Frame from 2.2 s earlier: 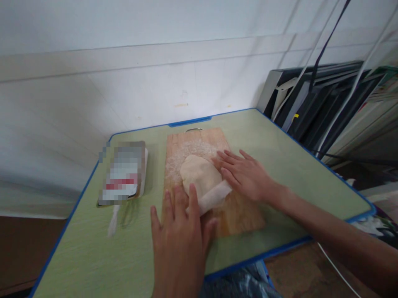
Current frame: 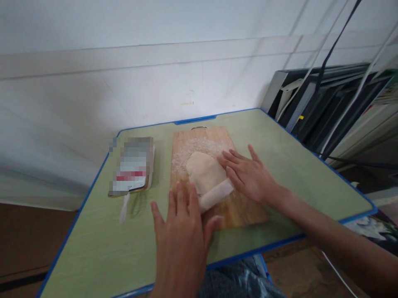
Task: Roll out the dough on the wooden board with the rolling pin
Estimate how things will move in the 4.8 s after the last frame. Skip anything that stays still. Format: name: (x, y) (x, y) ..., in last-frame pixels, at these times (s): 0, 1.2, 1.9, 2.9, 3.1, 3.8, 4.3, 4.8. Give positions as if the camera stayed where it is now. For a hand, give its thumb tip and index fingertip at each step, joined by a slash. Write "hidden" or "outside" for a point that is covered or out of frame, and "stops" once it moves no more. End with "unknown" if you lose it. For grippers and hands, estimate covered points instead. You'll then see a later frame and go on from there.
wooden rolling pin: (214, 196) (216, 196) (217, 199) (216, 199) (215, 197) (212, 189) (213, 192) (218, 207)
left hand: (208, 210)/(192, 185) (208, 213)/(195, 184) (207, 215)/(195, 186) (207, 211)/(194, 183) (206, 207)/(192, 182) (205, 193)/(192, 171) (205, 198)/(193, 173) (207, 230)/(201, 197)
right hand: (227, 168)/(216, 158) (228, 172)/(218, 162) (233, 178)/(223, 163) (232, 182)/(222, 169) (231, 181)/(221, 168) (224, 168)/(216, 157) (226, 170)/(217, 159) (240, 200)/(228, 180)

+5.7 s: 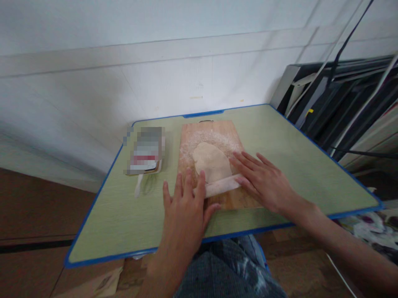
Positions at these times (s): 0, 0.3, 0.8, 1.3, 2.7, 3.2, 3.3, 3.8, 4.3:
wooden rolling pin: (221, 186) (216, 177) (218, 170) (223, 195) (221, 197) (213, 171) (213, 169) (214, 164) (214, 166)
left hand: (214, 202)/(203, 173) (211, 184)/(197, 160) (208, 173)/(197, 156) (218, 220)/(205, 186) (223, 225)/(210, 190) (207, 182)/(198, 163) (204, 176)/(197, 161) (189, 151)/(191, 149) (189, 152)/(191, 145)
right hand: (235, 178)/(228, 161) (227, 161)/(222, 150) (222, 152)/(220, 141) (248, 198)/(241, 171) (247, 200)/(243, 167) (215, 152)/(210, 140) (214, 150)/(209, 140) (216, 146)/(210, 143) (216, 151)/(209, 146)

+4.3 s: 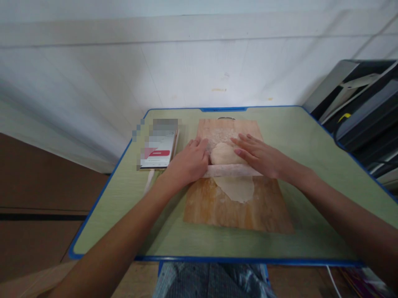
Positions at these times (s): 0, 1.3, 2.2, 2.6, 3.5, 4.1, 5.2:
wooden rolling pin: (231, 171) (231, 174) (219, 207) (222, 229) (258, 258) (239, 176) (237, 169)
flat piece of dough: (231, 169) (231, 169) (227, 165) (231, 167) (236, 164) stops
left hand: (206, 150)/(207, 143) (212, 158)/(210, 144) (229, 137)/(225, 137) (235, 138)/(229, 134) (220, 148)/(219, 143) (230, 178)/(220, 182) (221, 173)/(219, 153)
right hand: (237, 155)/(227, 146) (235, 160)/(231, 142) (247, 196)/(244, 186) (262, 201)/(252, 193) (291, 230)/(268, 225) (255, 178)/(251, 166) (242, 150)/(235, 134)

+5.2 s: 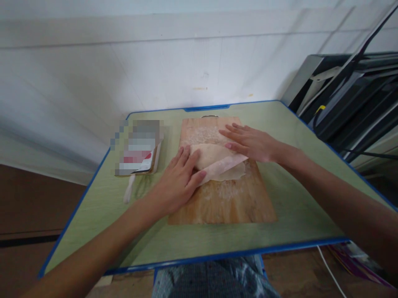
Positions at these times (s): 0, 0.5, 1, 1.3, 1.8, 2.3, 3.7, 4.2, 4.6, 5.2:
wooden rolling pin: (221, 166) (223, 176) (222, 177) (222, 170) (224, 176) (225, 181) (229, 181) (230, 182) (228, 176) (231, 182)
left hand: (204, 171)/(202, 152) (216, 189)/(211, 162) (218, 190)/(214, 160) (212, 176)/(205, 153) (218, 184)/(211, 157) (221, 187)/(214, 158) (231, 195)/(221, 163) (233, 197)/(223, 164) (226, 182)/(218, 158) (235, 196)/(226, 164)
right hand: (223, 146)/(218, 132) (237, 160)/(227, 146) (237, 160)/(227, 144) (231, 153)/(225, 140) (239, 162)/(229, 145) (243, 166)/(233, 148) (248, 171)/(238, 152) (249, 173)/(239, 153) (245, 164)/(237, 149) (248, 170)/(238, 152)

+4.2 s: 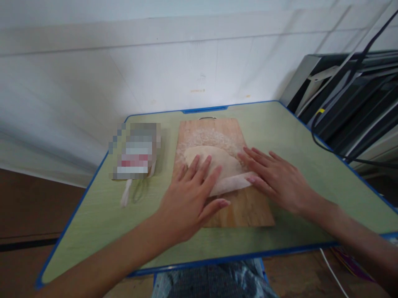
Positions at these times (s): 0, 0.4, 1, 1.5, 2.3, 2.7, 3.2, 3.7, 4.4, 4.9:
wooden rolling pin: (228, 185) (226, 179) (229, 185) (231, 187) (228, 178) (226, 170) (222, 194) (230, 216) (236, 221) (222, 200)
flat piece of dough: (215, 165) (215, 165) (215, 165) (215, 165) (215, 165) (215, 165) (217, 166) (210, 167) (235, 144) (220, 173)
left hand: (230, 200)/(221, 167) (224, 185)/(216, 161) (232, 200)/(223, 167) (235, 205)/(225, 169) (226, 182)/(216, 155) (215, 161)/(209, 148) (201, 157)/(203, 148) (200, 157)/(196, 144) (227, 121)/(220, 100) (214, 162)/(214, 157)
right hand: (247, 176)/(237, 155) (243, 166)/(235, 151) (246, 172)/(237, 154) (246, 181)/(238, 158) (242, 165)/(234, 150) (238, 151)/(237, 144) (247, 164)/(253, 170) (256, 170)/(259, 177) (262, 170)/(262, 178) (256, 157)/(259, 172)

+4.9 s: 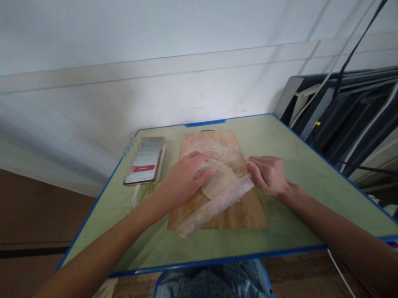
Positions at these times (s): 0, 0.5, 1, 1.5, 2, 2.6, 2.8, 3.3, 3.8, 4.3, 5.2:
wooden rolling pin: (220, 204) (210, 174) (208, 173) (209, 174) (210, 178) (211, 175) (212, 179) (216, 181) stops
left hand: (212, 169)/(211, 165) (203, 190)/(201, 171) (201, 180)/(195, 162) (207, 185)/(197, 163) (211, 191)/(202, 166) (211, 187)/(201, 164) (214, 196)/(204, 166) (219, 202)/(210, 169) (220, 204)/(212, 170) (224, 205)/(213, 173) (218, 192)/(208, 166)
right hand: (248, 164)/(253, 178) (211, 147)/(216, 151) (205, 153)/(201, 147) (207, 157)/(203, 147) (210, 159)/(206, 147) (209, 159)/(205, 147) (212, 161)/(207, 149) (215, 163)/(209, 150) (216, 164)/(210, 151) (214, 162)/(210, 148) (213, 158)/(211, 145)

